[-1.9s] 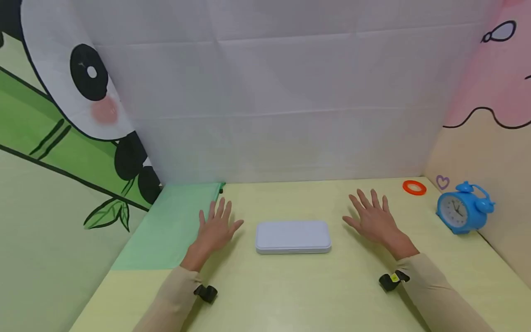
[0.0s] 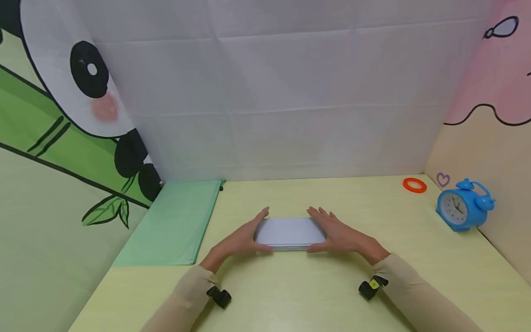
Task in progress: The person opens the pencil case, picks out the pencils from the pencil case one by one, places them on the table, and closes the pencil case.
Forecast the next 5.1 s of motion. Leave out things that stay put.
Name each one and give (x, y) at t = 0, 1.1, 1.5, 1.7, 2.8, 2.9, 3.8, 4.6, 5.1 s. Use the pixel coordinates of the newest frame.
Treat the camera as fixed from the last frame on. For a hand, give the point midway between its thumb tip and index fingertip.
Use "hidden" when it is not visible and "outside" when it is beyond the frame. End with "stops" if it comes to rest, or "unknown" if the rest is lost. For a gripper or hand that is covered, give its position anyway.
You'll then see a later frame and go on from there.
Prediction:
right hand: (300, 228) (296, 229) (295, 230) (295, 230) (295, 230) (295, 229) (300, 226) (310, 224) (310, 221)

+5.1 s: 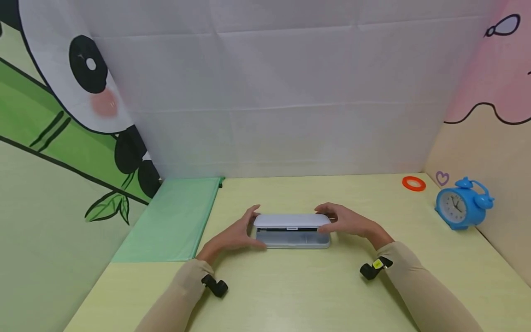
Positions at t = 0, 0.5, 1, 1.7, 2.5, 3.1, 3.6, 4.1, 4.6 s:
right hand: (309, 219) (312, 202) (319, 200) (313, 206) (313, 209) (313, 210) (307, 215) (299, 221) (299, 222)

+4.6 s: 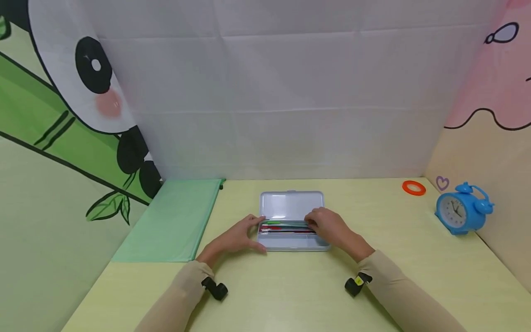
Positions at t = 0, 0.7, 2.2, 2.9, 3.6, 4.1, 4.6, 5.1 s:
teal striped pencil: (293, 226) (294, 226) (312, 216) (325, 211) (346, 216) (356, 222) (358, 227) (359, 226)
right hand: (300, 224) (302, 226) (313, 219) (325, 214) (344, 218) (356, 223) stops

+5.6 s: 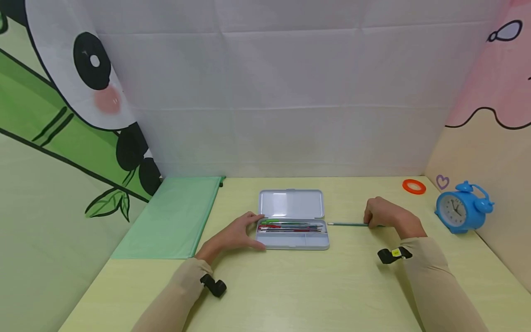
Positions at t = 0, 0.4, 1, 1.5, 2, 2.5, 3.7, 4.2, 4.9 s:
right hand: (358, 224) (358, 225) (356, 222) (335, 216) (307, 223) (296, 230) (292, 234) stops

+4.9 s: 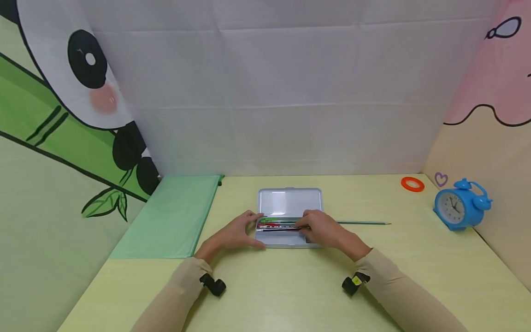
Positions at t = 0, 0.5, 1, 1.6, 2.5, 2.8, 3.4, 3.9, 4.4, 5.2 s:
dark navy pencil: (291, 229) (300, 219) (315, 211) (341, 209) (358, 223) (359, 226) (360, 228) (361, 230) (359, 228) (358, 226)
right hand: (290, 230) (302, 222) (316, 216) (340, 213) (355, 225) (357, 229) stops

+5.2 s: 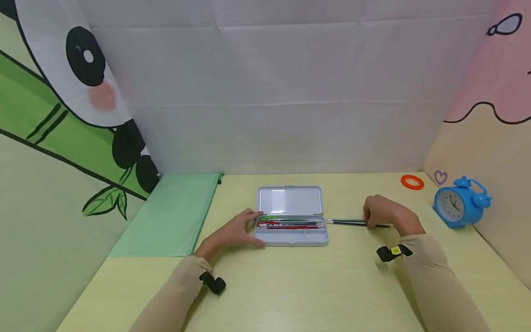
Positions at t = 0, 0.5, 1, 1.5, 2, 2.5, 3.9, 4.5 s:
right hand: (359, 224) (359, 223) (359, 223) (358, 223) (356, 222) (336, 217) (293, 223) (295, 225)

